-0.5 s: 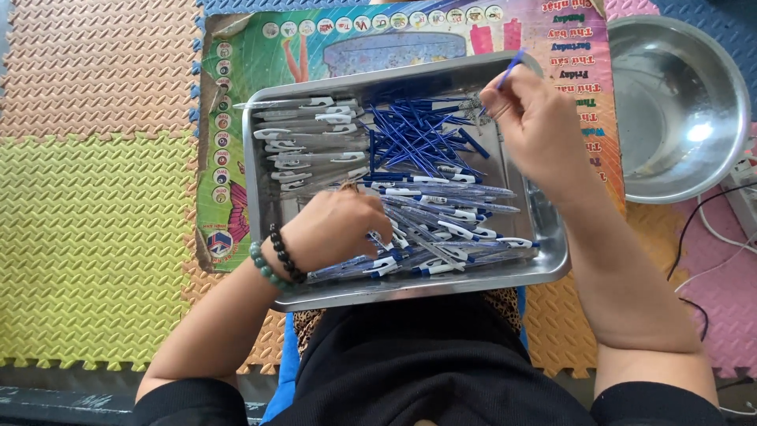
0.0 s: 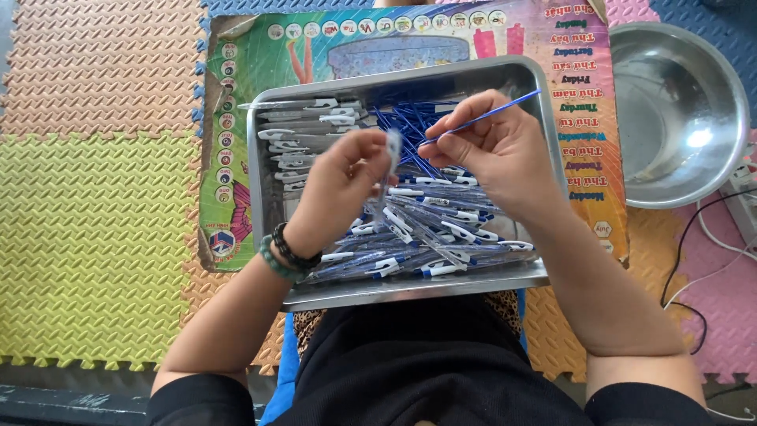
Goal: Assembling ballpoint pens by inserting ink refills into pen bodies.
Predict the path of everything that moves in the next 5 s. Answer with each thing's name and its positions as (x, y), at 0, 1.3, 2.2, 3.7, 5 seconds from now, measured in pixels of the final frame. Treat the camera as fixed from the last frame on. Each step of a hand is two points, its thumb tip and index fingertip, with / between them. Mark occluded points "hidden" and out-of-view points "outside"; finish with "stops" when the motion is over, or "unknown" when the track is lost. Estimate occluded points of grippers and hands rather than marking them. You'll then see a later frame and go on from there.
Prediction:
thin blue ink refill: (479, 117) (456, 166) (493, 122) (425, 148) (505, 72)
clear pen body with white clip: (387, 175) (403, 187) (412, 213) (382, 233) (308, 108)
left hand: (385, 164)/(389, 141) (404, 187)/(404, 138) (414, 215)/(428, 176) (393, 192)/(405, 181) (315, 118)/(324, 91)
right hand: (440, 145)/(453, 124) (407, 174)/(427, 168) (444, 118)/(438, 130) (428, 142)/(416, 153) (489, 80)/(477, 89)

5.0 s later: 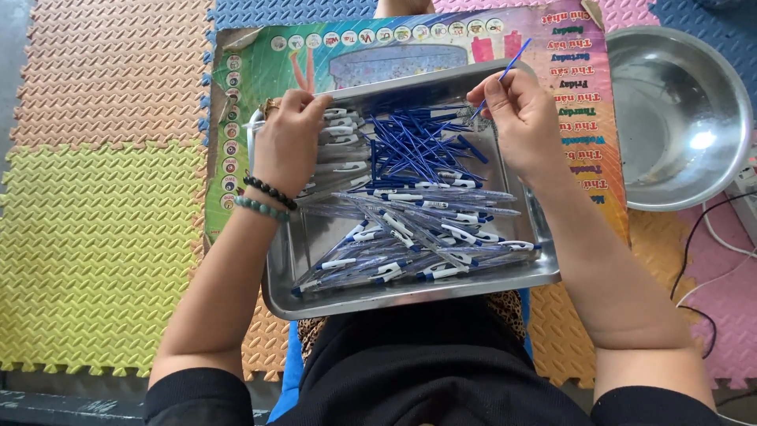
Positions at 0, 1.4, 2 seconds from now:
thin blue ink refill: (503, 76) (457, 153) (450, 164)
left hand: (318, 124)/(326, 98) (400, 186)/(406, 151) (404, 190)/(402, 148)
right hand: (486, 83)/(476, 93) (415, 167)/(422, 163) (412, 179)/(422, 172)

